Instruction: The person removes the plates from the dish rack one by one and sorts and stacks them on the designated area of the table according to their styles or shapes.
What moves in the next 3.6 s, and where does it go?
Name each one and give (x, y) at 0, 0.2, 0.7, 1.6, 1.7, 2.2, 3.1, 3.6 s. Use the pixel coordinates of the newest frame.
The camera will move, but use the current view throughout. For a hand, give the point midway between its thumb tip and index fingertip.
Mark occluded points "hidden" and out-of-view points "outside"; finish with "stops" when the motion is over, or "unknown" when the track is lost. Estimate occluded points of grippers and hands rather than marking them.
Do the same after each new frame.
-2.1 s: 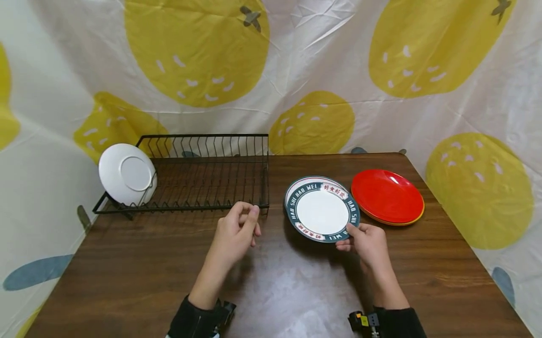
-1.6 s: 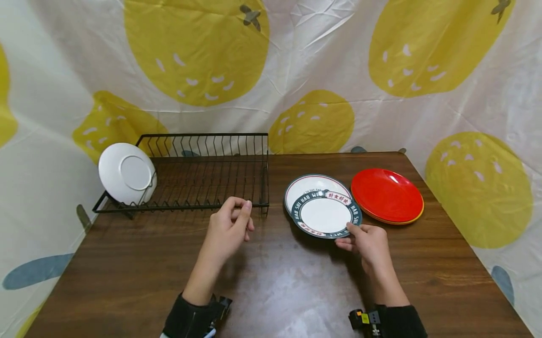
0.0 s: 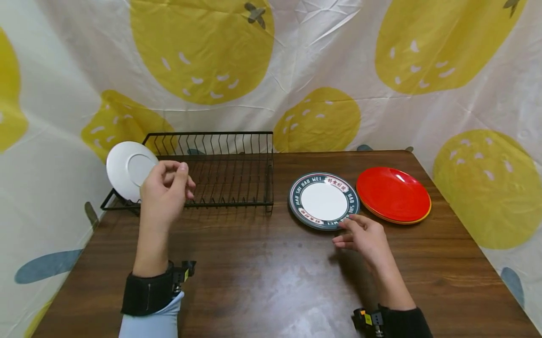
white plate with teal lettered rim: (133, 171) (133, 171) (133, 171) (137, 171) (139, 170) (140, 169) (131, 138) (155, 120)
left hand: (190, 167) (169, 159) (124, 164) (116, 167) (120, 166) (126, 167) (124, 142) (143, 134)
right hand: (338, 213) (336, 209) (339, 198) (339, 198) (340, 200) stops

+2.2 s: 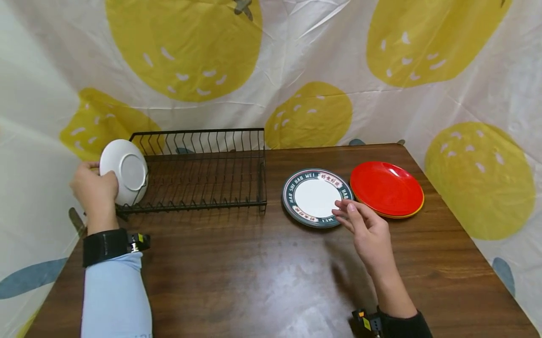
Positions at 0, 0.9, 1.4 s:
white plate with teal lettered rim: (124, 172) (111, 139) (136, 120)
left hand: (110, 169) (106, 143) (126, 134)

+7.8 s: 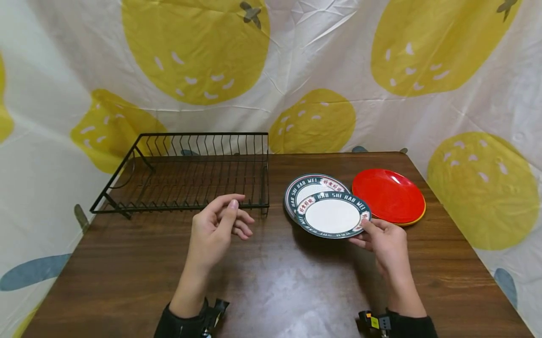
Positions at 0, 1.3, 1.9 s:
white plate with teal lettered rim: (333, 215) (325, 208) (319, 203)
right hand: (352, 213) (337, 212) (317, 209)

